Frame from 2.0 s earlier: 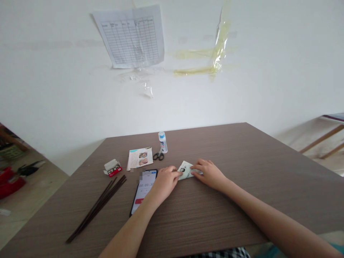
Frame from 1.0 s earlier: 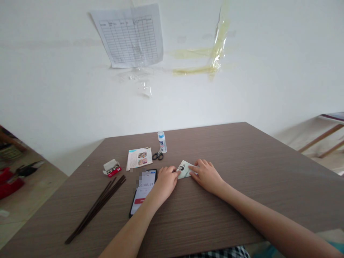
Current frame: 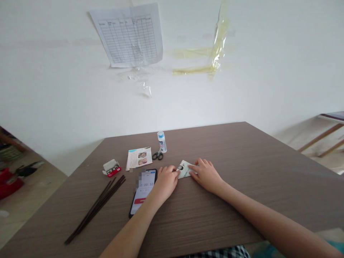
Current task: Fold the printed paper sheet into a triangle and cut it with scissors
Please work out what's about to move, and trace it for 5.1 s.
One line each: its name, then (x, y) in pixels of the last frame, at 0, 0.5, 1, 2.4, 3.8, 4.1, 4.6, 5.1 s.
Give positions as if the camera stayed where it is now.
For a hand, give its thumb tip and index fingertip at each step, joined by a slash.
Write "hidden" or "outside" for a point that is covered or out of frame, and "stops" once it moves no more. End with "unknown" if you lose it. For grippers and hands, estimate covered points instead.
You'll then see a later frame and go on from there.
left hand: (176, 175)/(181, 175) (176, 174)/(181, 174) (177, 173)/(180, 176) (181, 174)/(182, 170) (176, 177)/(179, 169) (171, 178)/(176, 172) (165, 178)/(174, 172) (180, 176)/(183, 170)

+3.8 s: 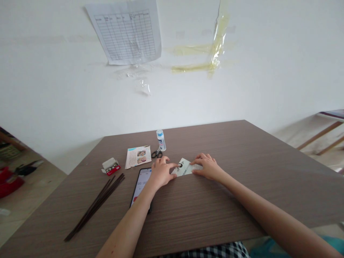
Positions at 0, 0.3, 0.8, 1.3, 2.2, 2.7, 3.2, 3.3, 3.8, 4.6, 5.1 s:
left hand: (175, 175)/(178, 167) (170, 175)/(175, 170) (164, 176)/(173, 170) (178, 174)/(182, 167) (178, 174)/(181, 167) (177, 174)/(180, 167) (176, 176)/(181, 170) (177, 176)/(181, 170) (181, 174)/(181, 170) (175, 177)/(178, 169) (167, 180)/(173, 170)
right hand: (192, 171)/(188, 165) (193, 171)/(188, 165) (193, 171)/(188, 165) (192, 171)/(188, 165) (202, 171)/(191, 162) (209, 170)/(192, 161) (189, 173)/(184, 165) (187, 174)/(183, 165) (185, 175)/(184, 165) (195, 174)/(185, 165) (200, 173)/(188, 166)

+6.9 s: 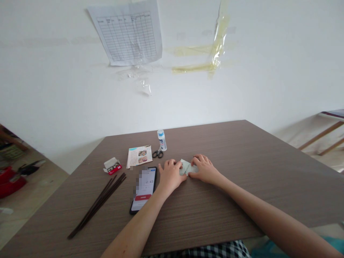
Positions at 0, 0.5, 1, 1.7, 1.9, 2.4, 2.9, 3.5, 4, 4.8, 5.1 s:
white and green printed paper sheet: (186, 168) (186, 169) (185, 169) (185, 169) (185, 169) (184, 169) (184, 167) (186, 166) (185, 169) (187, 178) (188, 178)
left hand: (184, 176)/(183, 169) (177, 179)/(181, 169) (169, 182)/(176, 170) (166, 183)/(174, 172) (166, 183)/(175, 172) (170, 179)/(175, 172) (171, 180)/(176, 166) (171, 177)/(177, 166) (172, 173)/(177, 171) (177, 184)/(177, 172) (174, 179)/(174, 170)
right hand: (190, 174)/(189, 167) (196, 173)/(191, 166) (202, 172)/(192, 167) (204, 171)/(193, 169) (200, 169)/(193, 169) (193, 170)/(189, 164) (195, 168)/(192, 165) (194, 164)/(196, 167) (191, 167)/(200, 173) (192, 180)/(188, 172) (192, 180)/(188, 172)

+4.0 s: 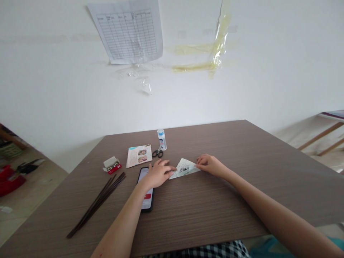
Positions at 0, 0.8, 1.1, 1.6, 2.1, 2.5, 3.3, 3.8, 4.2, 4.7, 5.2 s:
white and green printed paper sheet: (185, 168) (187, 177) (187, 177) (184, 171) (185, 170) (186, 170) (185, 170) (185, 170) (189, 172) stops
small black-handled scissors: (158, 152) (158, 152) (158, 152) (160, 150) (161, 150) (160, 149) (154, 149) (171, 158) (185, 164) (189, 164) (190, 165)
left hand: (172, 172)/(177, 170) (176, 183)/(177, 171) (174, 178)/(173, 169) (161, 153)/(158, 156) (161, 153)/(157, 151) (160, 152)/(157, 149) (154, 151)/(149, 153) (169, 163)/(168, 168) (181, 170)/(183, 173) (185, 170)/(185, 172) (180, 168)/(183, 170)
right hand: (191, 167)/(200, 172) (192, 179)/(188, 171) (192, 180)/(188, 171) (191, 172)/(187, 168) (191, 170)/(188, 167) (191, 169)/(189, 167) (192, 167)/(189, 166) (191, 166)/(189, 165) (186, 165)/(189, 169) (189, 167)/(192, 170) (192, 167)/(196, 169)

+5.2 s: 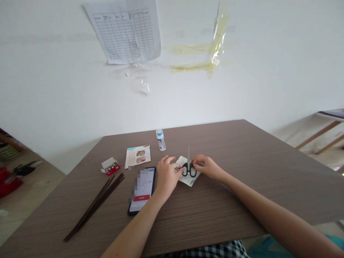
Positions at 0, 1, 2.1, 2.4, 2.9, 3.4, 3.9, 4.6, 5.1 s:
white and green printed paper sheet: (188, 173) (188, 173) (186, 172) (187, 158) (187, 157) (182, 159) (173, 146) stops
small black-handled scissors: (189, 166) (192, 161) (196, 161) (201, 153) (203, 152) (205, 148) (197, 165) (192, 177) (192, 178)
left hand: (179, 169)/(182, 171) (178, 166)/(182, 168) (169, 169)/(171, 170) (169, 164)/(168, 161) (178, 165)/(178, 166) (182, 163)/(176, 167) (175, 158)/(171, 161) stops
right hand: (190, 168)/(194, 170) (188, 167)/(186, 161) (198, 166)/(192, 159) (202, 158)/(198, 152) (200, 156)/(200, 149) (199, 150)/(202, 147) (188, 164)/(194, 164) (184, 181)/(189, 177) (182, 184)/(188, 179)

